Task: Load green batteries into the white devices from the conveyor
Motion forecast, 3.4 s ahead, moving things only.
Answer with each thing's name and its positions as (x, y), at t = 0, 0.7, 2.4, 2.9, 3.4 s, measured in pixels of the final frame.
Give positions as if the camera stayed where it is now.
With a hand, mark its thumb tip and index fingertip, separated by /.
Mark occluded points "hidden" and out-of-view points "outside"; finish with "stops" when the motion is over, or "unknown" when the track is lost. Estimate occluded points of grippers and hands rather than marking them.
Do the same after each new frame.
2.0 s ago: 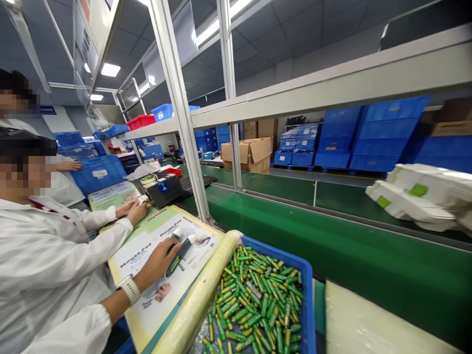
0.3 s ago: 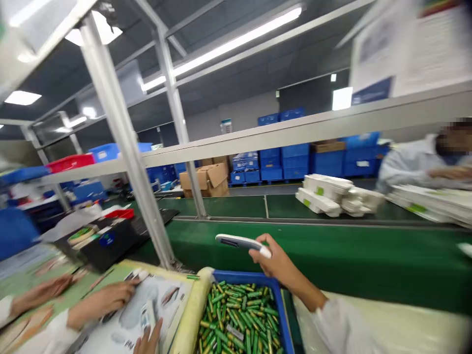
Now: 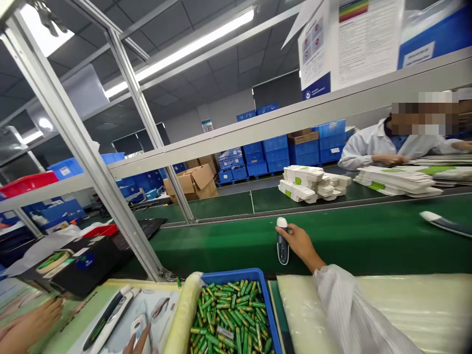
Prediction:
white and navy handheld device: (282, 242) (301, 246) (330, 248) stops
white and navy handheld device: hidden (169, 284) (256, 247) (278, 254) (278, 253)
white and navy handheld device: (112, 320) (112, 320) (122, 318) (131, 327) (188, 306)
right hand: (274, 228)/(282, 235) (292, 233)/(292, 231) (256, 227)/(260, 237) (271, 239)/(272, 229) (220, 315)/(207, 303)

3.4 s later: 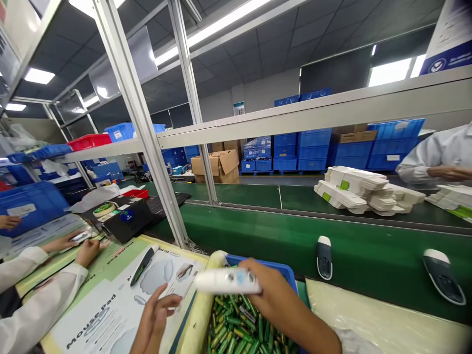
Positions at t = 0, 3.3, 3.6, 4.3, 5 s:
white and navy handheld device: (227, 281) outside outside outside hidden
white and navy handheld device: hidden (234, 334) (263, 265) (307, 249) (324, 258)
white and navy handheld device: hidden (153, 272) (153, 272) (155, 266) (212, 338)
left hand: (158, 305)/(165, 287) (217, 333)/(220, 295) (156, 289)/(151, 276) (150, 273)/(149, 265) (200, 350)/(212, 321)
right hand: (247, 295)/(235, 281) (258, 325)/(245, 317) (250, 275)/(251, 269) (297, 231)/(307, 239) (239, 346)/(222, 333)

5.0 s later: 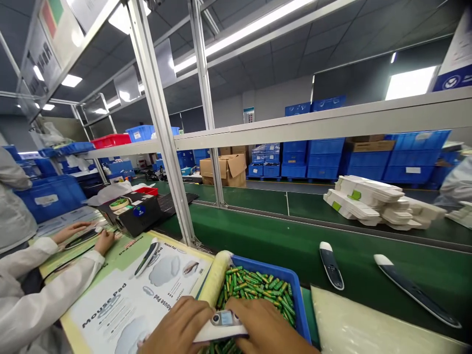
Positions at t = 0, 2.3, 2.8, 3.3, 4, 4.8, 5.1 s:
white and navy handheld device: (220, 326) (468, 324) (468, 324) (468, 324) hidden hidden hidden
white and navy handheld device: hidden (224, 326) (304, 239) (265, 279) (225, 296) (309, 258) (316, 265)
left hand: (205, 342)/(217, 317) (175, 316)/(180, 319) unknown
right hand: (243, 342)/(226, 328) (252, 320)/(238, 294) (303, 239)/(309, 237) (265, 280)/(267, 269) (249, 298)/(246, 294) (304, 244)/(316, 254) (315, 250)/(315, 255)

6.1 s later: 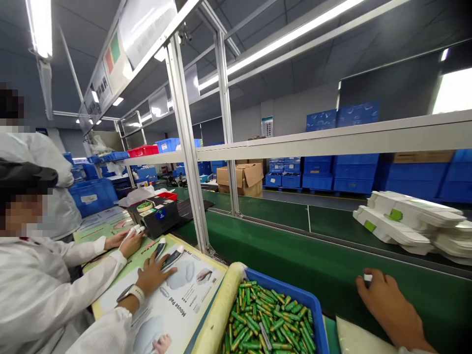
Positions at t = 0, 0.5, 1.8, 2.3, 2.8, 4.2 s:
white and navy handheld device: (369, 284) outside outside outside outside hidden
white and navy handheld device: (172, 259) (188, 276) (342, 283) (367, 299) stops
white and navy handheld device: (157, 251) hidden hidden (225, 347) (233, 320) (364, 289)
white and navy handheld device: hidden hidden (179, 265) (179, 265) (179, 262) (265, 277)
left hand: (176, 263)/(168, 253) (185, 291)/(183, 288) unknown
right hand: (363, 268)/(364, 272) (310, 257)/(304, 250) (330, 262)/(339, 265) (265, 336)/(256, 293) (267, 318)/(252, 292) (272, 301)/(264, 290)

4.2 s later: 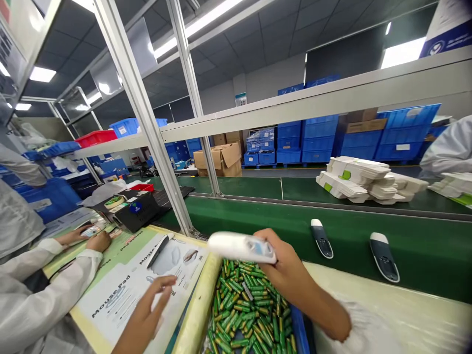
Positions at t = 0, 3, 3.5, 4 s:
white and navy handheld device: (242, 248) (463, 247) stops
white and navy handheld device: hidden (240, 243) (272, 224) (319, 240)
white and navy handheld device: hidden (148, 250) (160, 259) (173, 270)
left hand: (169, 285)/(176, 281) (146, 258)/(140, 250) unknown
right hand: (251, 266)/(243, 259) (251, 257)/(248, 247) (284, 217)/(281, 225) (312, 226)/(316, 228)

